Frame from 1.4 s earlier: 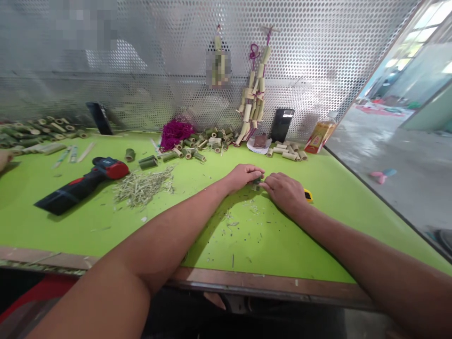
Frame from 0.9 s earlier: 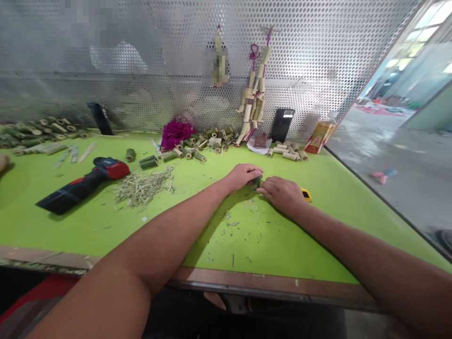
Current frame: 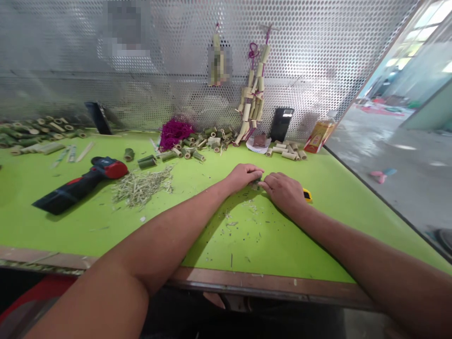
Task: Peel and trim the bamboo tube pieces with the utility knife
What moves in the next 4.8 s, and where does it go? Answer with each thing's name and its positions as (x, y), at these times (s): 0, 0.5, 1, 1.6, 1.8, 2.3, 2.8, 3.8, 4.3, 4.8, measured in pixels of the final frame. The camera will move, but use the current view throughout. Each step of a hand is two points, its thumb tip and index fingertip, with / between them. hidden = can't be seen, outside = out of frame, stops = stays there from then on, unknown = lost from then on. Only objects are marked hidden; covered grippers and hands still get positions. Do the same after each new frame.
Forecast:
right hand: (261, 182)/(266, 187) (256, 190)/(264, 194) (255, 189)/(264, 193) (260, 183)/(266, 187) (255, 191)/(263, 194) (260, 184)/(267, 188) (260, 184)/(266, 188) (261, 183)/(267, 188) (255, 191)/(263, 194) (255, 189)/(264, 193)

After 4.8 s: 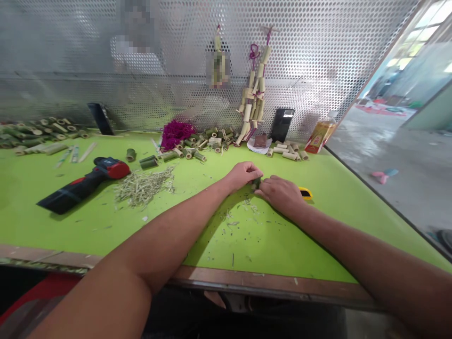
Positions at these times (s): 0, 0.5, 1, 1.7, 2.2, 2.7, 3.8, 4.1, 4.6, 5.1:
yellow and black utility knife: (304, 193) (305, 194) (304, 193) (303, 193) (306, 194) (308, 193) (285, 183) stops
tea bottle with red and yellow label: (320, 136) (320, 136) (320, 136) (320, 136) (320, 136) (320, 136) (320, 136) (320, 136) (309, 147) (287, 171)
white bottle cap: (333, 115) (333, 115) (333, 115) (333, 115) (333, 115) (333, 115) (333, 115) (333, 115) (326, 117) (309, 121)
left hand: (263, 174)/(259, 174) (264, 174)/(259, 175) (262, 173)/(258, 175) (263, 174)/(258, 175) (263, 174)/(258, 175) (261, 172)/(257, 173) (261, 178)/(262, 179) (261, 177)/(260, 177) (260, 175)/(259, 175) (247, 132)/(267, 123)
right hand: (256, 189)/(265, 193) (261, 184)/(267, 189) (256, 191)/(264, 194) (256, 190)/(264, 194) (260, 185)/(267, 189) (256, 190)/(264, 193) (296, 144)/(306, 136) (318, 135)/(348, 132) unknown

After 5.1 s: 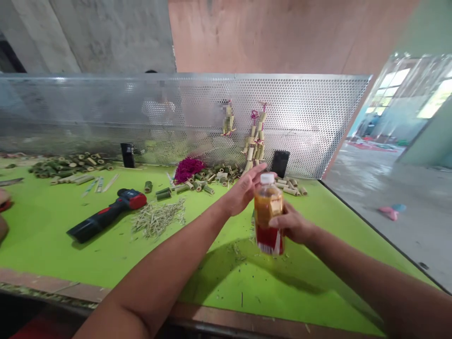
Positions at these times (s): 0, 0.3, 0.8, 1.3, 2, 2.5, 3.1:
tea bottle with red and yellow label: (288, 207) (265, 235) (277, 208) (277, 212) (275, 215) (273, 216) (281, 214)
white bottle cap: (296, 176) (269, 194) (276, 181) (276, 182) (275, 186) (270, 186) (230, 176)
left hand: (254, 178)/(268, 169) (278, 193)/(284, 184) (274, 179)/(276, 166) (276, 183)/(274, 172) (269, 185)/(276, 177) (273, 187)/(274, 178) (241, 173)/(240, 173)

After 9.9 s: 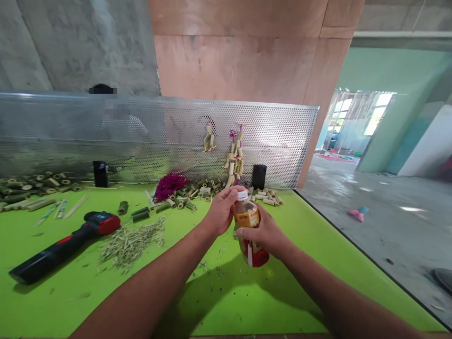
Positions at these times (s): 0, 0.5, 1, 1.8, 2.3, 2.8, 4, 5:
yellow and black utility knife: hidden hidden hidden (264, 239) (264, 239) (264, 239) (259, 221) (256, 236)
tea bottle with red and yellow label: (250, 231) (250, 237) (260, 214) (272, 187) (283, 187) (290, 187) stops
white bottle cap: (242, 195) (242, 197) (243, 195) (283, 161) (290, 168) (294, 173) stops
left hand: (239, 191)/(243, 191) (240, 193)/(246, 194) (243, 195)/(250, 192) (243, 206)/(242, 204) (239, 216)/(240, 215) (239, 214)/(240, 214) (243, 229)/(244, 223) (249, 228)/(249, 224)

